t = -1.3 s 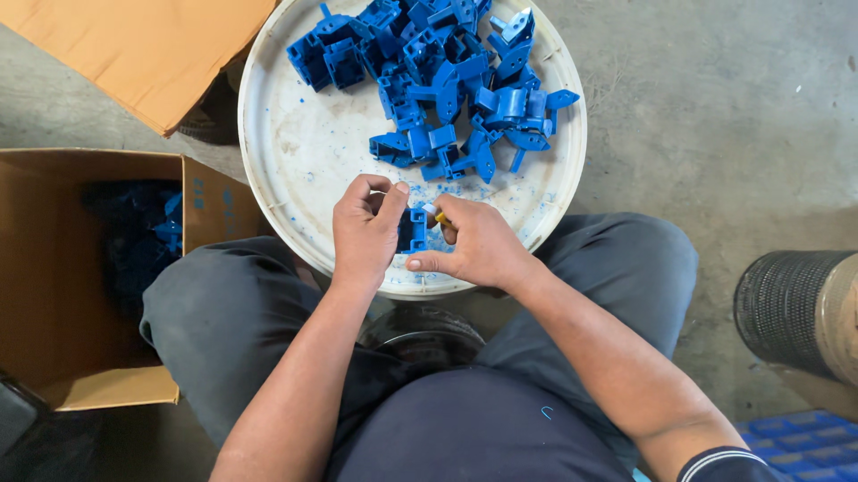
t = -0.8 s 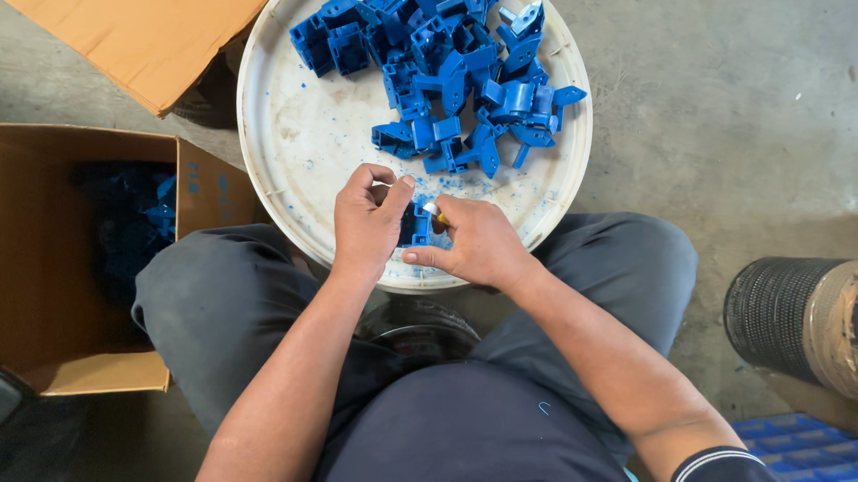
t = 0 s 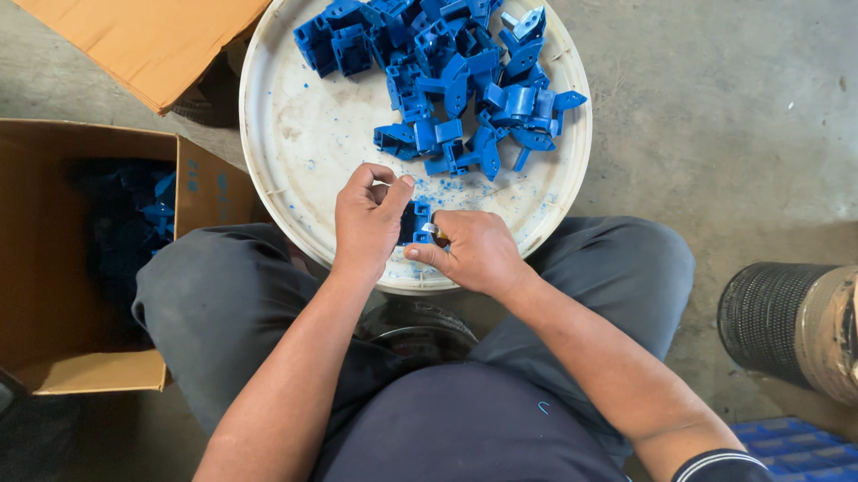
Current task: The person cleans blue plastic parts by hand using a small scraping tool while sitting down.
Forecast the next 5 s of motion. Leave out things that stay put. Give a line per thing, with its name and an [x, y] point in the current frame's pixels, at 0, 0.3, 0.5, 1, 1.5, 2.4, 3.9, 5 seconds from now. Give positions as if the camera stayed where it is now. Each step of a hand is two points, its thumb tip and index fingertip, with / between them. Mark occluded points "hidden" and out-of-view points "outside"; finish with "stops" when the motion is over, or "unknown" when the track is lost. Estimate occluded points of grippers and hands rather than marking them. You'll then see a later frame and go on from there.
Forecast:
blue plastic part: [413, 222] [411, 218] [412, 219] [411, 218] [406, 218] [403, 214] [410, 210] [401, 202]
small yellow-handled scraping knife: [438, 233] [434, 235] [437, 231] [434, 239] [448, 208] [441, 204] [438, 212] [436, 211]
left hand: [410, 180]/[398, 188] [405, 176]/[396, 184] [405, 177]/[396, 183] [403, 175]/[394, 181] [390, 175]/[403, 198] [384, 173]/[400, 193] [390, 174]/[398, 201] [399, 194]/[390, 185]
right hand: [407, 258]/[453, 245] [404, 250]/[449, 247] [405, 251]/[445, 238] [405, 251]/[452, 250] [417, 233]/[437, 217] [401, 232]/[440, 211] [406, 230]/[438, 209] [406, 230]/[434, 222]

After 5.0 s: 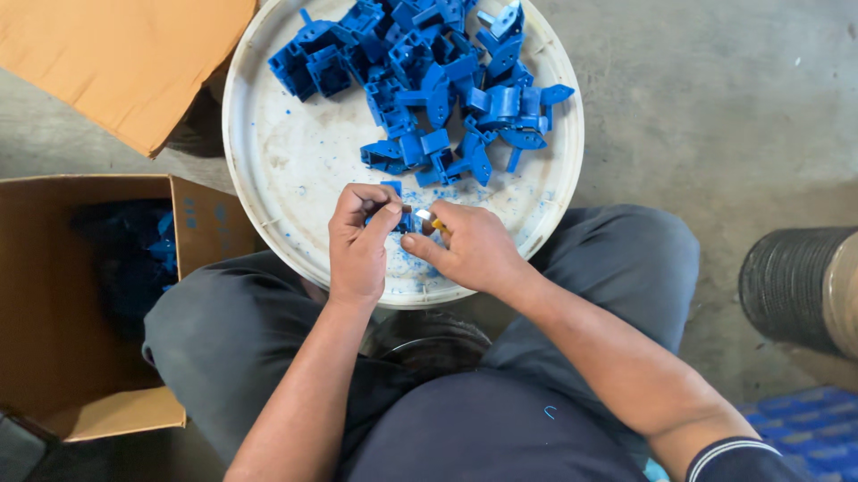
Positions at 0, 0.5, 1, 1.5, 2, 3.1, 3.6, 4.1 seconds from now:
blue plastic part: [398, 218] [406, 219] [397, 224] [402, 235] [404, 238] [408, 233] stops
left hand: [395, 211]/[385, 202] [407, 215]/[398, 208] [390, 192]/[396, 209] [394, 192]/[397, 220] [396, 192]/[400, 220] [400, 190]/[402, 218] stops
right hand: [406, 245]/[434, 232] [407, 246]/[447, 245] [403, 253]/[437, 232] [400, 281]/[434, 224] [399, 281]/[436, 229] [401, 274]/[433, 232] [400, 272]/[434, 231] [403, 279]/[438, 235]

